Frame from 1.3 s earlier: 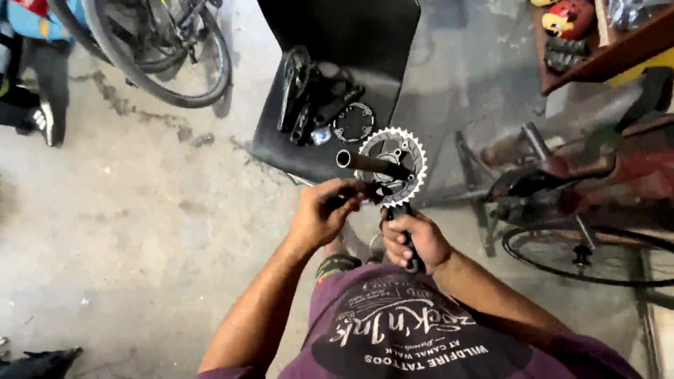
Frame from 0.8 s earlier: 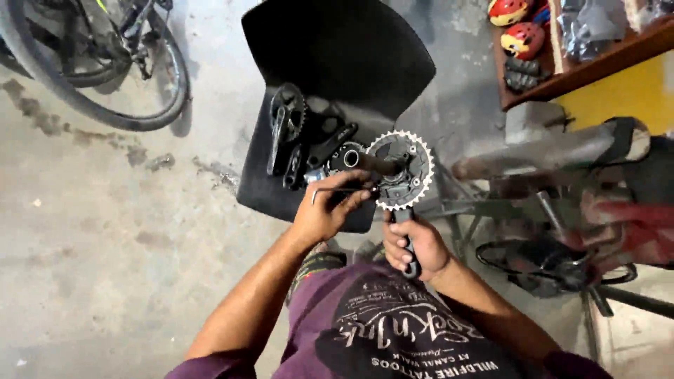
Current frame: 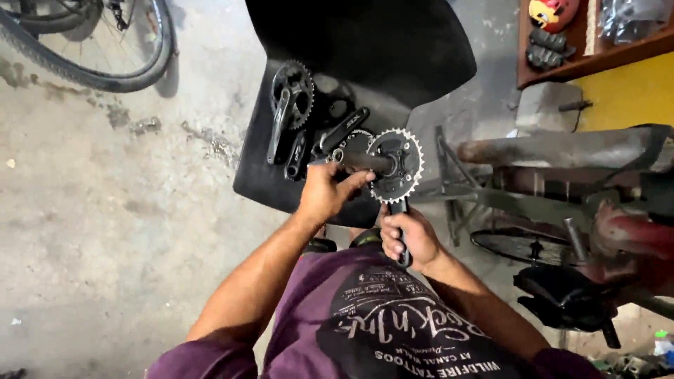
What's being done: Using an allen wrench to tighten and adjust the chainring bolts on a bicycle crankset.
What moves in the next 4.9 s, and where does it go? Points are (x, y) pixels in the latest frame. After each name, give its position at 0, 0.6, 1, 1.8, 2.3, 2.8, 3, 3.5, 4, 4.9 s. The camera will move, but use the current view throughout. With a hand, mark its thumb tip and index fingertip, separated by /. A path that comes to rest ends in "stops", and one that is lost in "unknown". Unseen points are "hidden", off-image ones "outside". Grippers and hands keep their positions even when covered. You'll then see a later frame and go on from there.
crankset with toothed chainring and spindle: (394, 172) (394, 173) (417, 188) (417, 173) (412, 168) (412, 158) (413, 151) (421, 151) (416, 159) (379, 346)
L-shaped allen wrench: (327, 161) (318, 154) (329, 157) (328, 144) (331, 145) (338, 149) (337, 147) (357, 177) (364, 302) outside
left hand: (371, 178)/(361, 181) (344, 160)/(345, 164) (343, 168)/(335, 172) (348, 164)/(345, 163) (359, 155)/(362, 150) (362, 166)/(357, 160) (360, 166)/(360, 151) (362, 186)/(352, 179) (343, 300)/(356, 264) outside
right hand: (384, 218)/(377, 212) (384, 211)/(380, 206) (406, 227)/(403, 221) (412, 216)/(402, 211) (418, 220)/(398, 213) (420, 212)/(405, 208) (423, 206)/(407, 204) (429, 214)/(416, 206) (434, 209)/(415, 206) (421, 372)/(404, 369)

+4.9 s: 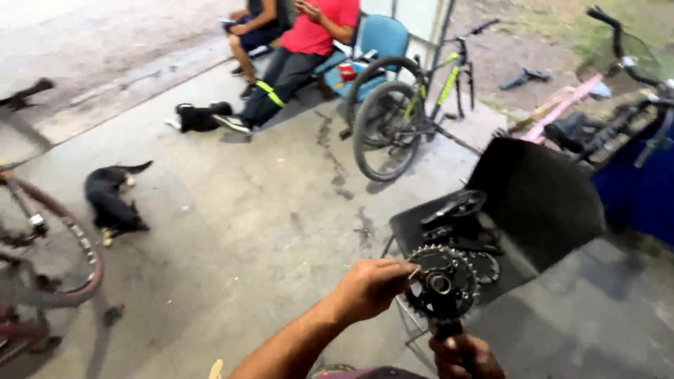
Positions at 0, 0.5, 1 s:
crankset with toothed chainring and spindle: (440, 287) (361, 309) (287, 330)
L-shaped allen wrench: (414, 273) (267, 305) hidden
left hand: (410, 280)/(417, 270) (287, 321)/(278, 315) outside

